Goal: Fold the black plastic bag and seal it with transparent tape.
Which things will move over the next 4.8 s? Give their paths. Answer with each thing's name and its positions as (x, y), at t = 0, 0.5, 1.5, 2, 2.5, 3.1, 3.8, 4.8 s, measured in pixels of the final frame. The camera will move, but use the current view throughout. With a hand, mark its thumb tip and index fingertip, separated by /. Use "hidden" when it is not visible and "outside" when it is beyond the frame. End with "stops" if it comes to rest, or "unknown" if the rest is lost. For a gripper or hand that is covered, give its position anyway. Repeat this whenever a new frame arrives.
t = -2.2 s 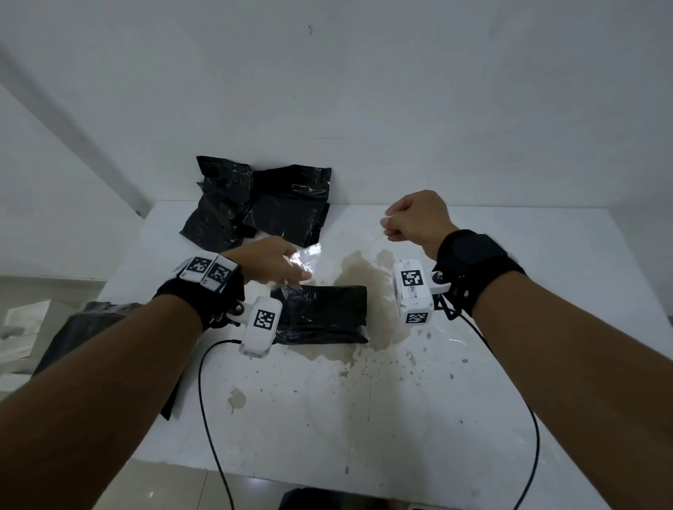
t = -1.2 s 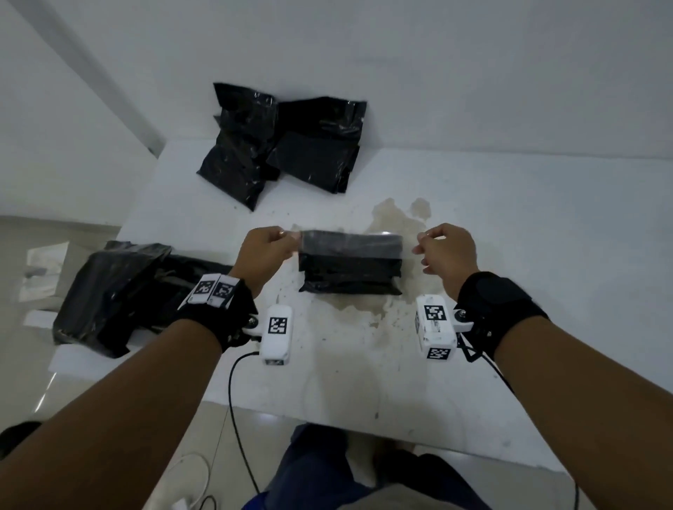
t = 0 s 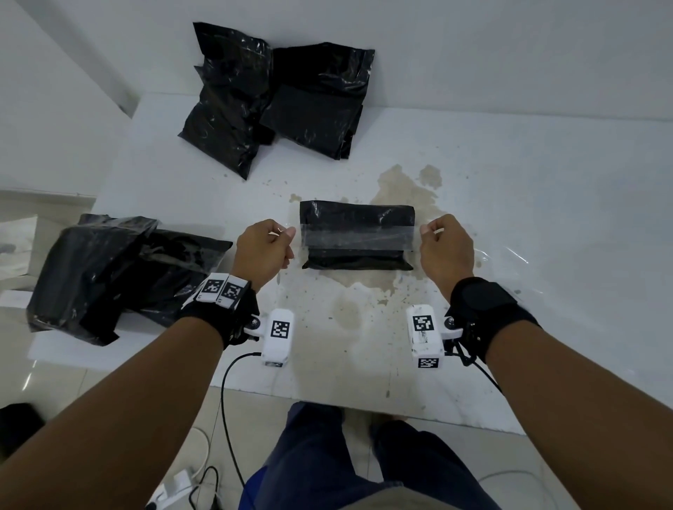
black plastic bag: (357, 236) (357, 236) (357, 236) (357, 236) (365, 237) (376, 246) (345, 223) (340, 213)
transparent tape strip: (357, 238) (357, 242) (357, 248) (359, 245) (371, 245) (389, 262) (358, 237) (356, 219)
left hand: (290, 224)/(286, 240) (289, 229)/(286, 244) (294, 238)/(291, 253) (295, 236)/(283, 249) (364, 231)/(352, 185) (380, 267)/(372, 243) (358, 226)/(359, 209) (354, 214)/(356, 191)
right hand: (429, 225)/(427, 230) (425, 227)/(424, 232) (424, 238)/(422, 243) (424, 235)/(424, 239) (417, 230)/(427, 230) (423, 222)/(430, 236) (402, 186)/(409, 205) (390, 171)/(382, 165)

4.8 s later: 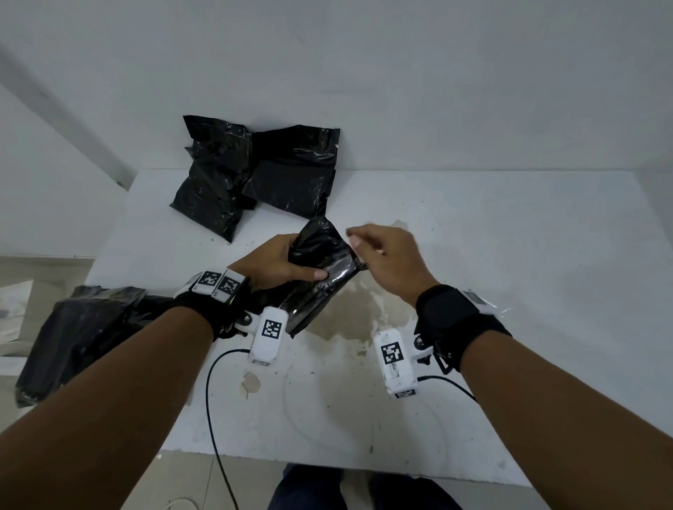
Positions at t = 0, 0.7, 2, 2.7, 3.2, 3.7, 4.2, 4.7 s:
black plastic bag: (316, 273) (331, 234) (334, 227) (332, 223) (337, 223) (333, 226) (331, 227) (330, 233)
transparent tape strip: (328, 280) (330, 243) (327, 233) (319, 227) (325, 228) (319, 229) (315, 231) (315, 237)
left hand: (326, 275)/(327, 254) (300, 219)/(288, 195) (284, 224)/(291, 237) (259, 224)/(264, 215) (272, 222)/(270, 223) (251, 216)/(251, 224) (256, 219)/(255, 220) (255, 229)/(253, 238)
right hand: (355, 237)/(349, 230) (355, 228)/(359, 230) (359, 225)/(351, 227) (362, 221)/(351, 225) (369, 222)/(355, 228) (362, 227)/(349, 234) (359, 228)/(350, 238) (358, 234)/(350, 244)

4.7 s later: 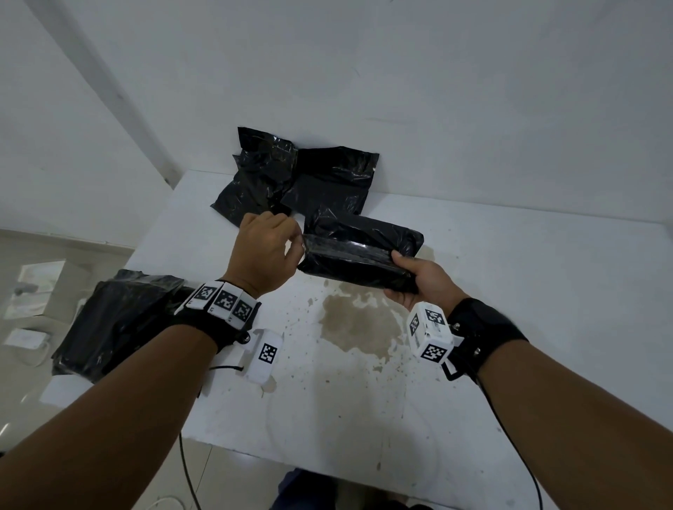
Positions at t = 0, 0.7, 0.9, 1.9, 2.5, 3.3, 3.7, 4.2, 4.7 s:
black plastic bag: (360, 249) (364, 256) (365, 255) (364, 250) (321, 253) (237, 363) (206, 338) (233, 345) (231, 352)
transparent tape strip: (348, 250) (355, 258) (356, 256) (351, 251) (323, 253) (266, 355) (233, 329) (257, 337) (256, 345)
left hand: (296, 236)/(292, 245) (313, 249)/(308, 249) (302, 233)/(307, 243) (301, 223)/(300, 241) (293, 247)/(292, 252) (204, 354)/(200, 373) (174, 349)/(174, 374) (214, 365)/(206, 387) (235, 345)/(213, 370)
right hand: (388, 253)/(379, 261) (391, 262)/(381, 270) (391, 260)/(381, 270) (392, 251)/(384, 254) (350, 242)/(342, 251) (273, 324)/(277, 330) (240, 300)/(249, 306) (260, 317)/(270, 319) (258, 325)/(271, 318)

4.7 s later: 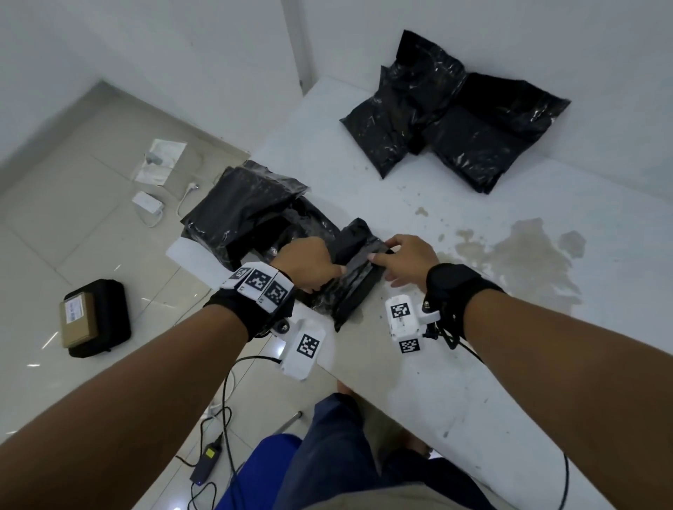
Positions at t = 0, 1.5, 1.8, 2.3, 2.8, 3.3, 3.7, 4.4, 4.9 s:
black plastic bag: (349, 271) (373, 247) stops
transparent tape strip: (357, 273) (348, 283) (348, 283) (348, 283) hidden hidden hidden hidden hidden
black plastic bag: (487, 140) (488, 135) (481, 133) (508, 199) (502, 258) (507, 267) (506, 269) (495, 258) (490, 273)
left hand: (344, 267)/(319, 282) (461, 154)/(446, 134) (453, 157)/(432, 127) (492, 162)/(495, 160) (471, 224)/(490, 216) (457, 230)/(484, 232) (485, 203)/(492, 203) (476, 235)/(466, 212) (470, 260)/(476, 247)
right hand: (368, 255)/(379, 253) (509, 141)/(511, 150) (491, 139)/(492, 149) (547, 196)/(538, 192) (565, 260)/(559, 257) (591, 246)/(573, 250) (557, 260)/(561, 253) (543, 270)/(541, 258) (530, 289)/(538, 280)

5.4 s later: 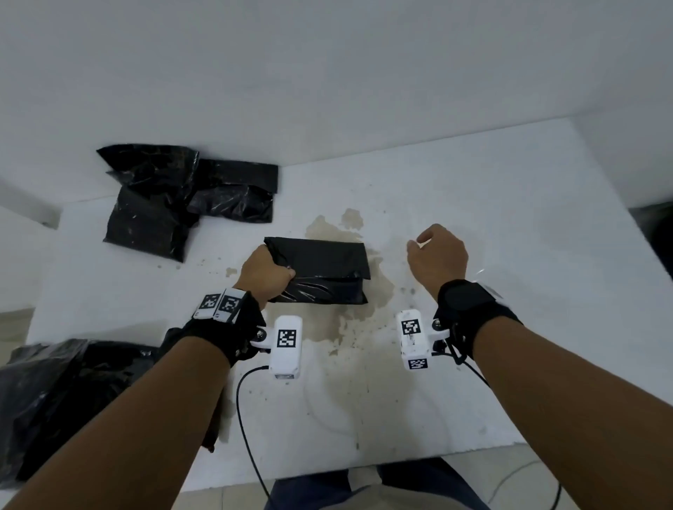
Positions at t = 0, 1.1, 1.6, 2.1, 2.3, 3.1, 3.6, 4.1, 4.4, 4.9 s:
black plastic bag: (318, 271) (333, 263) (337, 264) (341, 265) (339, 265) (331, 269) (321, 275) (313, 273) (317, 274) (318, 283)
left hand: (295, 271)/(285, 258) (304, 259)/(288, 244) (307, 260)/(294, 247) (313, 260)/(303, 248) (314, 260)/(302, 246) (304, 262)/(294, 251) (296, 266)/(287, 259) (286, 264)/(279, 258) (291, 264)/(286, 258) (292, 279)/(283, 281)
right hand: (415, 239)/(422, 239) (486, 273)/(490, 282) (486, 271)/(492, 282) (481, 275)/(481, 287) (492, 260)/(494, 268) unknown

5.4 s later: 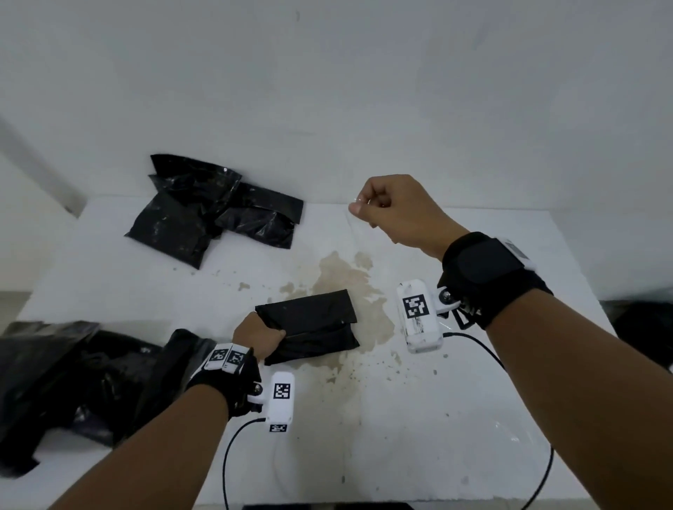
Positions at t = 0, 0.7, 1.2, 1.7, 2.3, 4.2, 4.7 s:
black plastic bag: (307, 326) (294, 298) (296, 297) (295, 298) (302, 276) stops
transparent tape strip: (353, 226) (276, 230) (292, 232) (298, 228) (288, 223) (304, 270) (304, 270)
left hand: (283, 330)/(270, 329) (269, 307)/(249, 289) (285, 319)/(270, 309) (280, 315)/(271, 312) (253, 207)/(279, 207) (253, 286)/(256, 286) (256, 276)/(249, 280)
right hand: (353, 205)/(363, 213) (273, 187)/(286, 194) (290, 193)/(302, 200) (294, 184)/(305, 192) (273, 178)/(285, 187) (349, 249)/(358, 257) (352, 253)/(361, 265)

